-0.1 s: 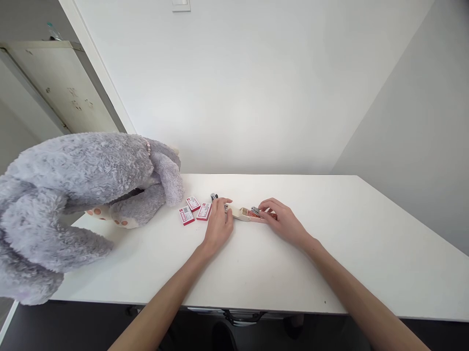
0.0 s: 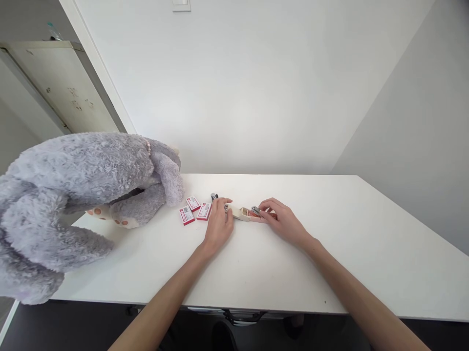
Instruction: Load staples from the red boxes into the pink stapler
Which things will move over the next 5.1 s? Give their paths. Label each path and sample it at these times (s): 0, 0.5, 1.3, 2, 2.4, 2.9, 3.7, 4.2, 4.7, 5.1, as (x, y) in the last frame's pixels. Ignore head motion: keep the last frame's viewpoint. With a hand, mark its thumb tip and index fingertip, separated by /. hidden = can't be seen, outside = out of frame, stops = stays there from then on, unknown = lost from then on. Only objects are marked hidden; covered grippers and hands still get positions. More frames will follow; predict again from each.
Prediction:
right hand: (263, 210)/(260, 214) (263, 212)/(261, 215) (265, 213)/(259, 215) (264, 213)/(259, 214) (264, 214)/(259, 216) (263, 214)/(258, 216) (263, 215)/(258, 218) (258, 221)/(261, 214) (261, 219)/(263, 213) (264, 208)/(269, 198)

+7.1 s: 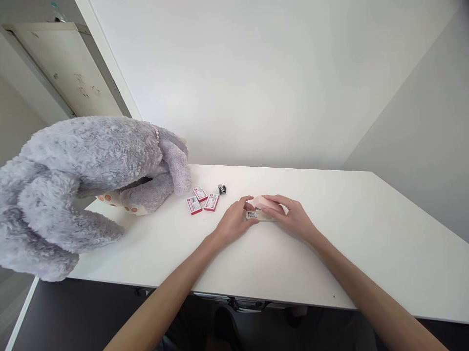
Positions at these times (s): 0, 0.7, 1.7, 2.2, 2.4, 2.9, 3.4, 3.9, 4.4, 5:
red staple box: (212, 202) (212, 202) (230, 208) (242, 212) (246, 214) (255, 219) stops
red staple box: (200, 194) (200, 194) (200, 194) (200, 194) (200, 194) (200, 194) (200, 194) (199, 194) (213, 191) (231, 198)
left hand: (258, 221)/(255, 200) (249, 210)/(246, 195) (247, 212)/(244, 196) (250, 212)/(241, 199) (253, 215)/(248, 209) (260, 229)/(265, 213) (237, 200)/(234, 191) (229, 204)/(219, 188) (234, 206)/(229, 189) (234, 205)/(228, 189)
right hand: (265, 209)/(261, 201) (268, 206)/(264, 191) (273, 198)/(269, 195) stops

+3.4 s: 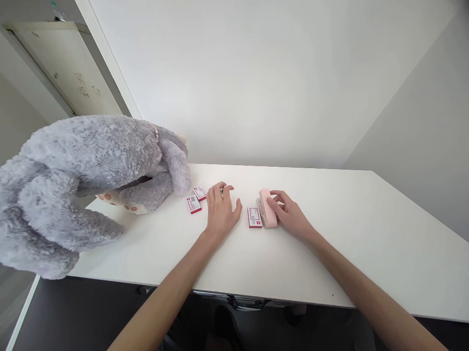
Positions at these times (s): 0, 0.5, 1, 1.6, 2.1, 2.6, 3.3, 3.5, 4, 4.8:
red staple box: (199, 193) (199, 193) (213, 190) (230, 196) (238, 200) (251, 202) (254, 212) stops
red staple box: (193, 204) (193, 204) (200, 204) hidden hidden (218, 204) (218, 204) (218, 204) (218, 204) (230, 198)
left hand: (237, 199)/(234, 190) (228, 202)/(219, 187) (233, 205)/(229, 188) (234, 204)/(227, 188) (240, 204)/(237, 196) (256, 212)/(251, 196) (255, 226)/(259, 204) (254, 227)/(259, 203) (252, 223)/(258, 199) (227, 205)/(231, 190)

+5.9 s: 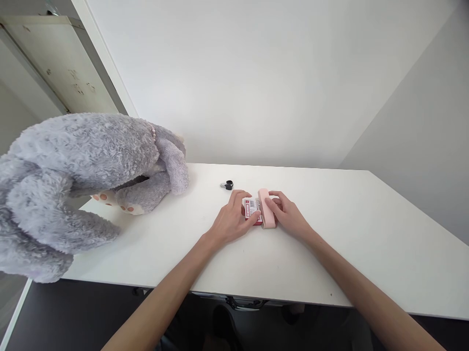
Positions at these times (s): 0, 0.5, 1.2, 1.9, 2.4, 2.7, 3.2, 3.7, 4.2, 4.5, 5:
pink stapler: (267, 209) (267, 208) (266, 208) (267, 208) (267, 208) (266, 208) (266, 208) (265, 208) (265, 208) (265, 207) (280, 203)
small black metal clip: (228, 184) (228, 184) (228, 184) (232, 187) (247, 196) (252, 196) (253, 200) (253, 200) (254, 199) (254, 199) (278, 198)
left hand: (256, 213)/(252, 200) (251, 212)/(257, 203) (229, 203)/(233, 187) (231, 202)/(236, 185) (236, 211)/(249, 193) (239, 214)/(254, 196) (238, 213)/(250, 194) (226, 205)/(229, 188) (219, 202)/(220, 188) stops
right hand: (268, 198)/(265, 196) (267, 199)/(265, 197) (267, 198)/(265, 197) (267, 198)/(265, 197) (267, 198)/(264, 197) (267, 198)/(265, 196) (267, 198)/(265, 197) (268, 196)/(270, 191) (235, 218)/(236, 211) (237, 230)/(234, 220) (255, 223)/(249, 214)

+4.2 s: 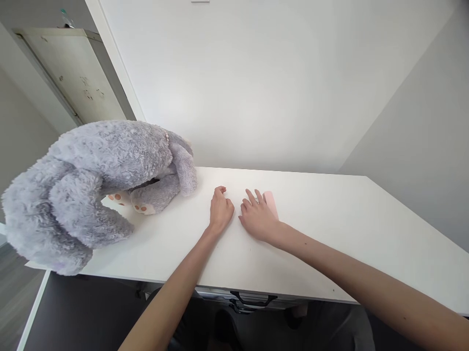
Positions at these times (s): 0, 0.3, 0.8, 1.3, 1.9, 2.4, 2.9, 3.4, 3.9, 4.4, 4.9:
pink stapler: (271, 206) (270, 208) (283, 205) (321, 202) (352, 202) (350, 208) stops
red staple box: (261, 210) (262, 210) hidden hidden hidden (341, 211) stops
small black metal clip: (258, 201) (258, 201) (282, 200) (306, 199) (317, 199) (327, 200) stops
left hand: (226, 203)/(227, 190) (227, 203)/(227, 190) (228, 201)/(227, 191) (230, 201)/(227, 192) (230, 201)/(228, 191) (232, 202)/(233, 195) (242, 197)/(243, 189) stops
right hand: (241, 218)/(242, 212) (242, 230)/(239, 221) (260, 224)/(253, 215) (300, 219)/(293, 210) (316, 216)/(310, 210) (267, 202)/(268, 193) unknown

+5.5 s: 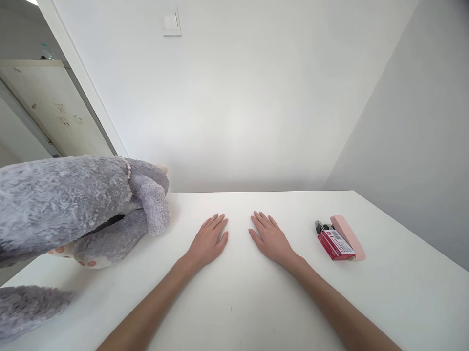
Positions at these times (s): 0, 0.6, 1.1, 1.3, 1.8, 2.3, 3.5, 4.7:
right hand: (250, 230)/(251, 217) (251, 230)/(251, 218) (251, 231)/(251, 219) (251, 231)/(251, 219) (251, 231)/(251, 219) (251, 231)/(251, 219) (252, 231)/(251, 218) (369, 217)/(367, 203)

